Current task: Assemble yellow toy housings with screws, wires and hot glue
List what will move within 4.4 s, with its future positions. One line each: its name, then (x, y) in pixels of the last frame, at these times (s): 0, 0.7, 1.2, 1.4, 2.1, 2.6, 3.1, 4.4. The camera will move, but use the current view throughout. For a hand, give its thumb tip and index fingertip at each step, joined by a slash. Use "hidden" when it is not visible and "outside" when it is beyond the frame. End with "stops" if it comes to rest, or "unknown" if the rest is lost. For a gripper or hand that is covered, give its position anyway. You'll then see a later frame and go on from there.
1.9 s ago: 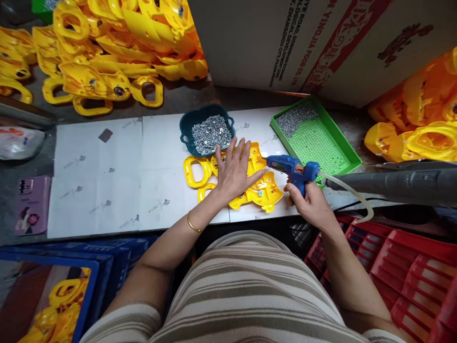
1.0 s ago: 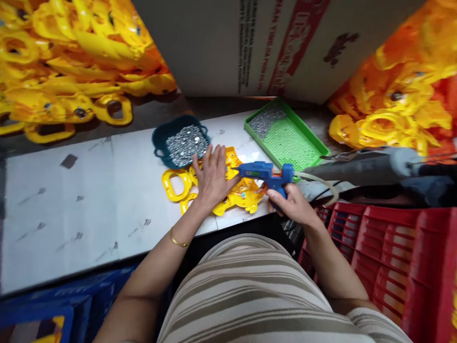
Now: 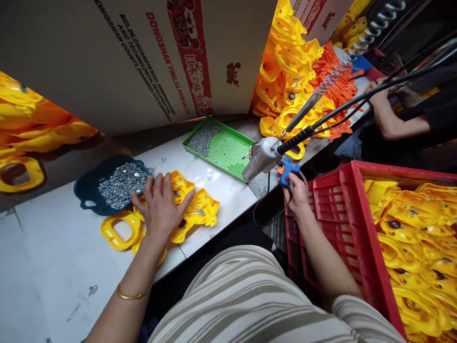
blue hot glue gun: (288, 169) (276, 181) stops
yellow toy housing with loop handle: (181, 221) (177, 232) (178, 230) (181, 227) (185, 228) (188, 225) (188, 227) (187, 249)
left hand: (191, 190)/(171, 172) (187, 237)/(168, 225) (185, 240)/(168, 227) (184, 234)/(175, 223) (207, 211)/(208, 211) (209, 210)/(210, 212) (210, 210)/(212, 212) (207, 233)/(207, 218)
right hand: (286, 172)/(283, 174) (192, 219)/(187, 217) (194, 213)/(193, 213) (217, 202)/(217, 198) (218, 202)/(217, 200) (218, 210)/(215, 202) (216, 213)/(213, 204) (207, 230)/(206, 222)

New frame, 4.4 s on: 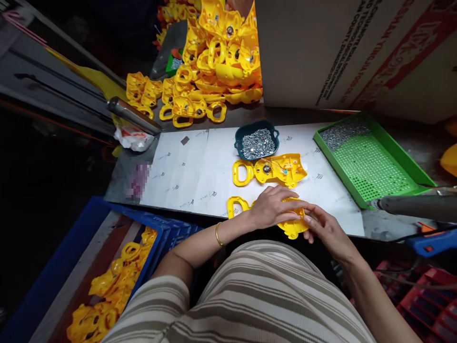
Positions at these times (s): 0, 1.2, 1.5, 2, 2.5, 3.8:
yellow toy housing with loop handle: (271, 214) (262, 205) stops
left hand: (301, 219)/(305, 206) (257, 175)/(259, 173) (288, 167)/(290, 162) (295, 167)/(297, 166) (294, 165)/(294, 167) (292, 167)/(290, 171)
right hand: (303, 217)/(298, 208) (272, 158)/(270, 159) (294, 163)/(291, 163) (303, 161)/(300, 160) (317, 161)/(311, 158) (296, 174)/(293, 163)

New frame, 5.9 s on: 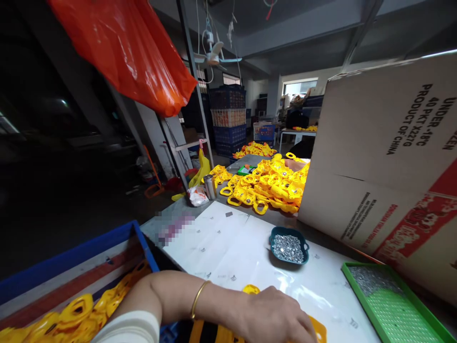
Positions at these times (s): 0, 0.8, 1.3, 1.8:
yellow toy housing with loop handle: hidden outside (279, 330) (315, 250)
yellow toy housing with loop handle: (275, 316) (290, 320) (295, 321) (332, 249)
left hand: outside outside/(283, 297) outside/(264, 322) (320, 267)/(303, 257)

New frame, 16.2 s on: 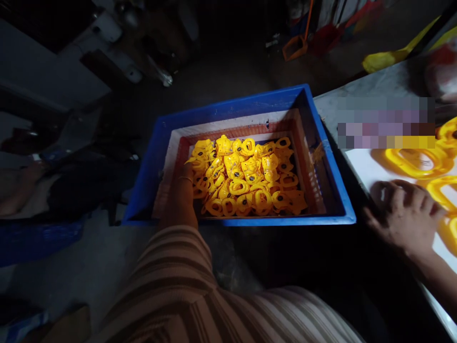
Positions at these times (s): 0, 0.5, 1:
right hand: (370, 203)/(398, 189) (365, 199)/(388, 178) (356, 207)/(359, 192)

